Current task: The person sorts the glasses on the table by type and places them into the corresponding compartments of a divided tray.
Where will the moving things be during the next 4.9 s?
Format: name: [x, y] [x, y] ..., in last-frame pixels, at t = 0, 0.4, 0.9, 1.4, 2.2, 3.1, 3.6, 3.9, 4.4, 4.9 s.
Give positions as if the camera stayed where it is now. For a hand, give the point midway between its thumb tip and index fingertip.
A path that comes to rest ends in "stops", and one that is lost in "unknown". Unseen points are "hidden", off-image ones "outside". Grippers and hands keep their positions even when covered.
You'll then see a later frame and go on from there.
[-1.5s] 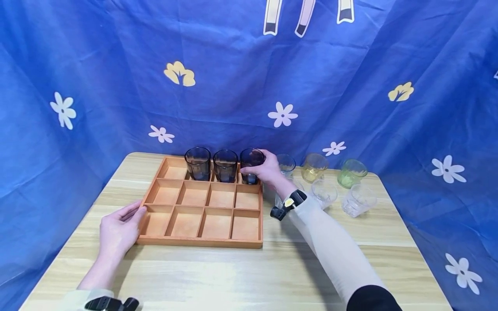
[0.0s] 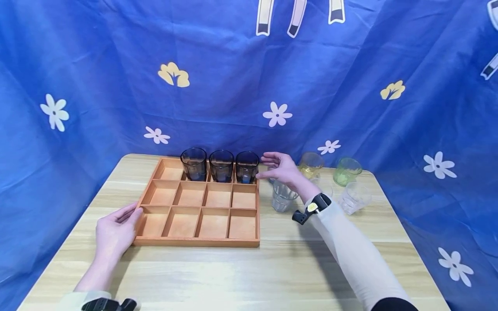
clear faceted glass: [283, 198] [283, 198] [283, 198] [286, 195] [285, 195] [284, 191] [269, 183] [256, 181] [230, 177] [211, 180]
right hand: [247, 164] [262, 167] [275, 177] [273, 186] [269, 190] [268, 183] [254, 178] [240, 175] [213, 172] [192, 175]

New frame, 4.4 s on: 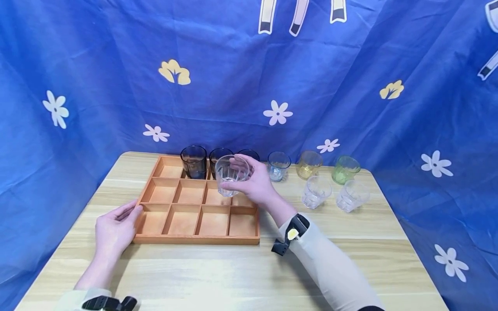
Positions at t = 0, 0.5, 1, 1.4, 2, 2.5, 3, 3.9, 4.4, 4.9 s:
clear faceted glass: [232, 175] [212, 178] [196, 179] [191, 182] [190, 186] stops
right hand: [214, 170] [193, 173] [177, 174] [171, 177] [170, 185] [170, 187] [175, 186] [199, 188] [217, 189] [246, 189]

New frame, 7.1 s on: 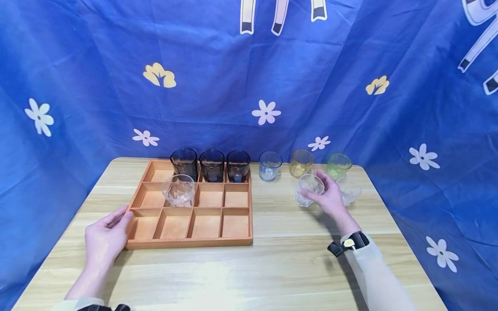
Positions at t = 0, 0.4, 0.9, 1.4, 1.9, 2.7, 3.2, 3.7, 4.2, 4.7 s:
clear faceted glass: [310, 190] [310, 190] [310, 190] [302, 189] [294, 188] [269, 187] [256, 184] [242, 183] [228, 180] [218, 182]
right hand: [297, 182] [294, 185] [293, 184] [287, 182] [277, 183] [251, 183] [238, 181] [224, 180] [210, 178] [199, 179]

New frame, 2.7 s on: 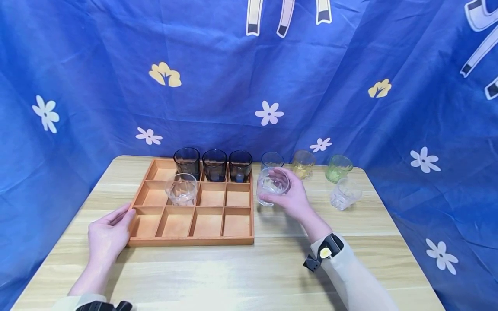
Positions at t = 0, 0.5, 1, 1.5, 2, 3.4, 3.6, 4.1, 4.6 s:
clear faceted glass: [272, 187] [260, 184] [246, 182] [232, 180] [222, 182] [212, 190] stops
right hand: [254, 183] [241, 180] [227, 179] [213, 177] [202, 178] [202, 188] [207, 188] [228, 189] [259, 188]

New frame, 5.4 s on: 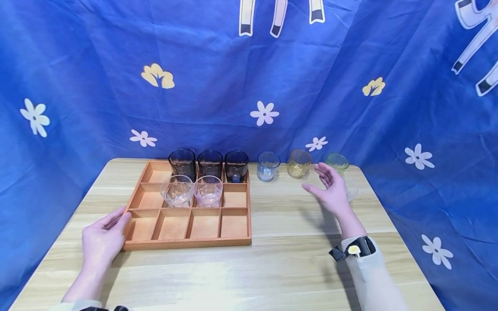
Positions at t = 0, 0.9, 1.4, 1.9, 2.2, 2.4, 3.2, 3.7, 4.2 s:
clear faceted glass: [351, 192] [351, 192] [342, 192] [343, 193] [343, 193] [343, 193] [329, 193] [310, 191] [288, 189]
right hand: [299, 175] [336, 176] [336, 183] [331, 187] [331, 187] [330, 187] [315, 184] [296, 186] [273, 185]

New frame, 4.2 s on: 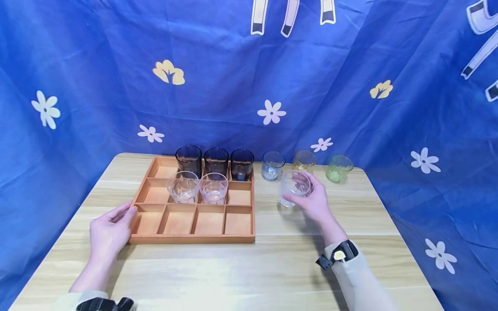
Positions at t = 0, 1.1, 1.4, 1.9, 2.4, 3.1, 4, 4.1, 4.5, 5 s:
clear faceted glass: [294, 188] [250, 183] [246, 185] [242, 186] stops
right hand: [278, 184] [232, 180] [228, 181] [224, 185] [226, 189] [235, 189] [262, 178] [265, 176] [272, 170] [266, 164]

